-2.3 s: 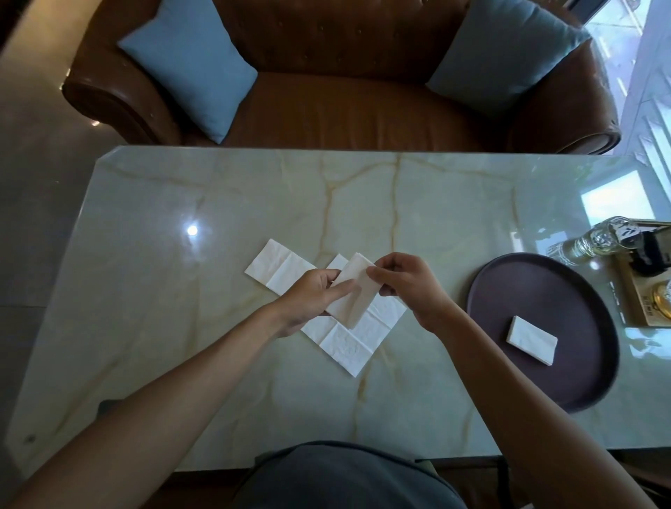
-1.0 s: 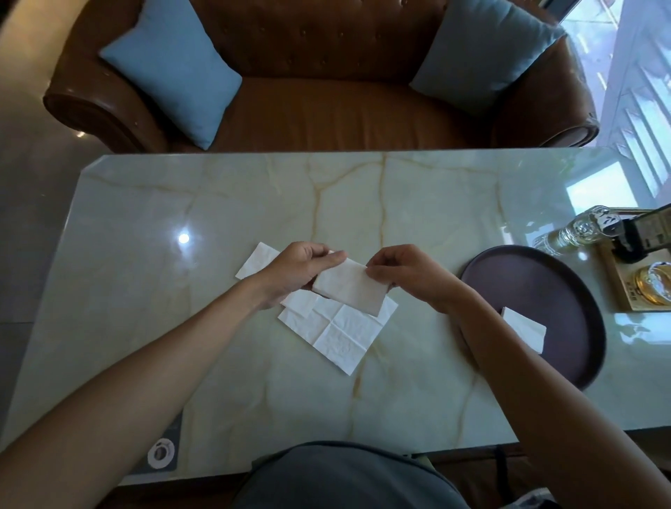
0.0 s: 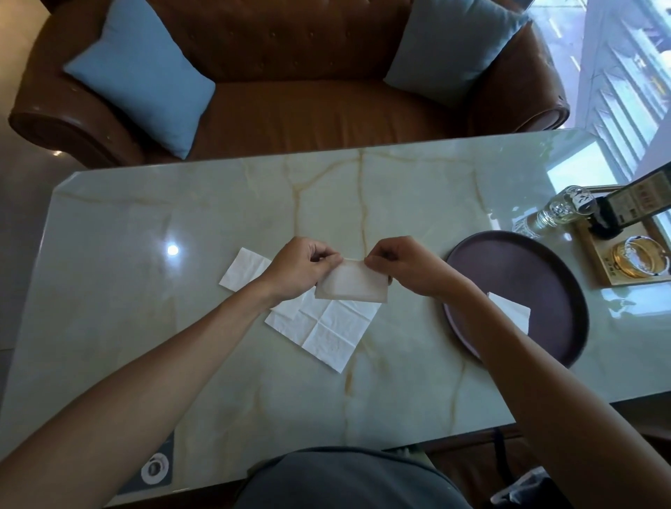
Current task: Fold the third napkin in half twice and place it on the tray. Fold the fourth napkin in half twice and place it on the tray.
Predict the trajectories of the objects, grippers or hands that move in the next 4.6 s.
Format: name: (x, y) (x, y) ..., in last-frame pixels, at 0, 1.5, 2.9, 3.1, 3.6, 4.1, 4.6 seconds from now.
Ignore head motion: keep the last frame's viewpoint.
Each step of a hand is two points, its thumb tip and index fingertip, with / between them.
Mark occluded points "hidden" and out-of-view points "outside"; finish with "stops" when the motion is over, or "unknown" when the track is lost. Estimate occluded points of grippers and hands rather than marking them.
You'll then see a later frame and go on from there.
white paper napkin: (352, 281) (513, 311) stops
left hand: (338, 256)/(343, 266) (488, 310)/(482, 303) (498, 313)/(487, 291) (499, 318)/(491, 284) (406, 272)/(391, 269) (301, 306)/(270, 285) (308, 345)/(283, 335)
right hand: (368, 259)/(375, 272) (529, 327)/(526, 325) (527, 315)/(540, 316) (517, 319)/(534, 301) (450, 276)/(457, 258) (345, 299)/(355, 262) (336, 308)/(349, 294)

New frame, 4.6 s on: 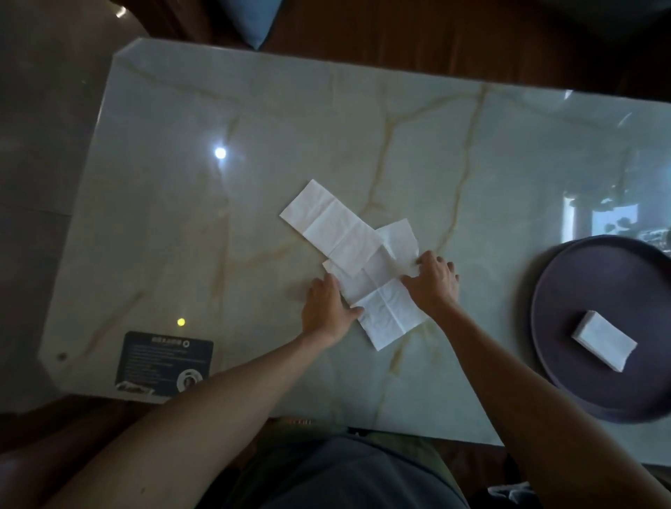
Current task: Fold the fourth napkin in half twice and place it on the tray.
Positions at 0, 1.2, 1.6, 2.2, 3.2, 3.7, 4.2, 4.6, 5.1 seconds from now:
white paper napkin: (377, 288) (436, 261) (429, 242) (439, 285) (410, 287) (408, 263) (464, 278) (448, 263) (436, 259)
left hand: (363, 310)/(337, 290) (405, 266)/(400, 235) (390, 230)/(392, 232) (439, 269)/(440, 272) (390, 264)/(367, 277) (369, 307)/(376, 233) (453, 284)/(430, 287) (448, 261)/(427, 262) (427, 247)/(426, 235)
right hand: (402, 277)/(420, 265) (500, 253)/(522, 207) (506, 242)/(509, 236) (495, 250)/(496, 246) (449, 259)/(450, 267) (446, 272)/(446, 279) (503, 241)/(505, 235) (467, 278)/(473, 251) (471, 253)/(467, 256)

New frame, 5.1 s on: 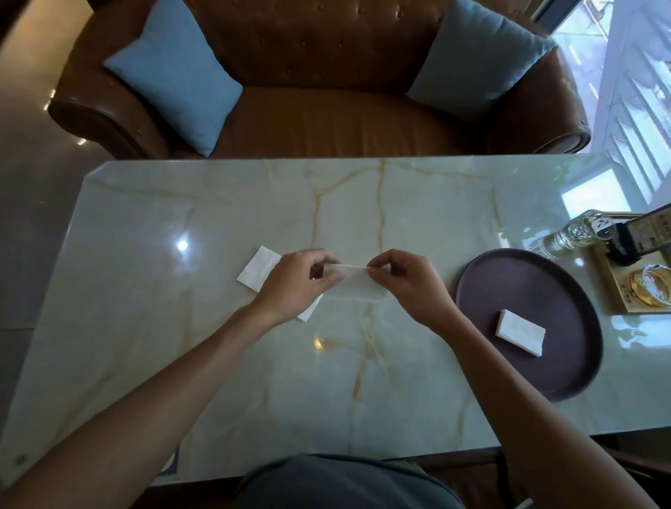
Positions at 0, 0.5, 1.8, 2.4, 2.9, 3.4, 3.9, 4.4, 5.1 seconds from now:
white paper napkin: (354, 282) (348, 279) (346, 284) (347, 284) (352, 299) (361, 305) (411, 315) (508, 325) (518, 332)
left hand: (341, 272)/(340, 264) (337, 264)/(335, 269) (336, 278)/(336, 274) (318, 282)/(337, 266) (335, 279)/(342, 268) (359, 283)/(359, 287) (409, 293)/(414, 299) (505, 308)/(503, 301) (513, 318)/(514, 317)
right hand: (372, 271)/(371, 274) (372, 268)/(370, 271) (361, 281)/(351, 276) (383, 263)/(365, 263) (362, 279)/(356, 276) (366, 285)/(369, 293) (465, 298)/(457, 309) (540, 329)/(530, 331) (548, 340)/(545, 342)

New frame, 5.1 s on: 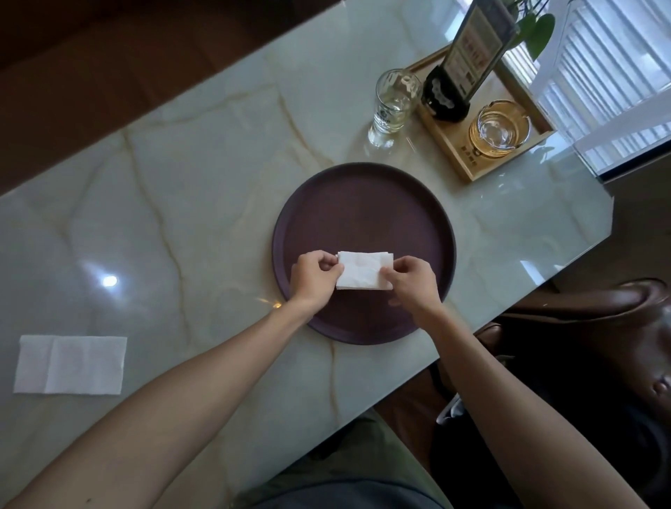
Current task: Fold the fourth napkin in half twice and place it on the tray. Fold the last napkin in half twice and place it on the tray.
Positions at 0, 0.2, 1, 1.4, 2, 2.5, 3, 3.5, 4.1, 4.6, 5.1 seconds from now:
white paper napkin: (71, 365) (71, 365) (71, 365) (71, 365) (71, 365) (71, 365) (86, 364) (80, 376) (56, 366) (10, 381) (1, 395)
left hand: (342, 266)/(340, 265) (340, 266)/(338, 266) (339, 267)/(335, 266) (338, 270)/(333, 273) (191, 296)/(185, 295) (40, 379)/(16, 378) (42, 377)/(55, 386) (48, 385)/(33, 394) (5, 380)/outside outside outside
right hand: (388, 269)/(387, 272) (391, 268)/(390, 270) (391, 269)/(393, 267) (395, 270)/(398, 271) (225, 273)/(241, 241) (86, 351)/(91, 300) (94, 360)/(102, 330) (93, 372)/(87, 372) (10, 350)/(25, 307) outside outside

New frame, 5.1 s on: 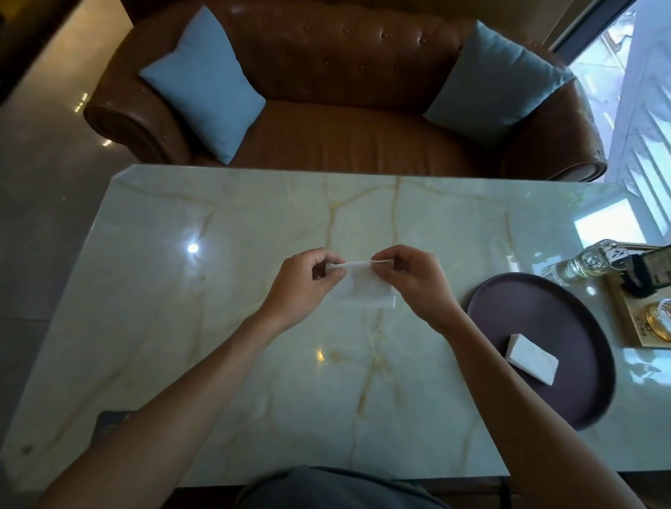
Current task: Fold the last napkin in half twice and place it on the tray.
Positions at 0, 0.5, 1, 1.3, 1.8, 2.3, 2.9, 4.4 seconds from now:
white paper napkin: (361, 284) (358, 295) (348, 275) (351, 285) (348, 297) (345, 290) (346, 280) (543, 359)
left hand: (342, 270)/(344, 268) (348, 275)/(350, 278) (335, 262)/(342, 271) (342, 274)/(351, 278) (344, 272)/(344, 280) (333, 261)/(347, 275) (341, 262)/(350, 266) (543, 337)/(541, 338)
right hand: (377, 266)/(374, 263) (374, 270)/(369, 269) (381, 288)/(375, 288) (371, 288)/(361, 284) (376, 285)/(372, 288) (363, 283)/(358, 289) (363, 290)/(365, 295) (556, 365)/(550, 353)

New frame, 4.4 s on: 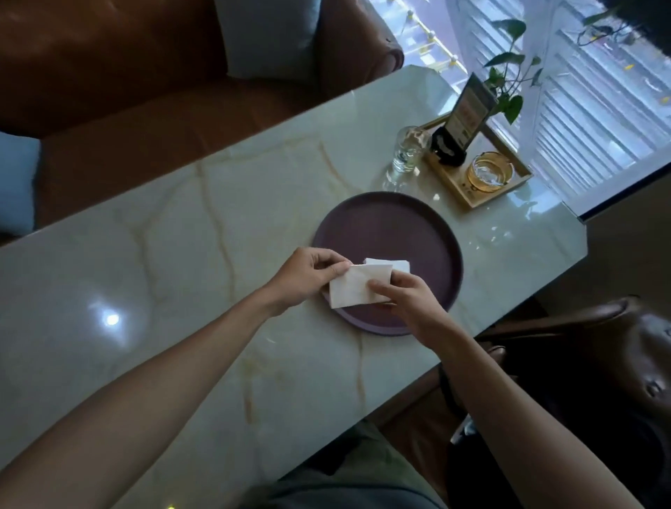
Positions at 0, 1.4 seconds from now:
white paper napkin: (359, 285) (391, 273)
left hand: (346, 266)/(349, 267) (372, 271)/(368, 268)
right hand: (372, 284)/(364, 276) (412, 276)/(412, 275)

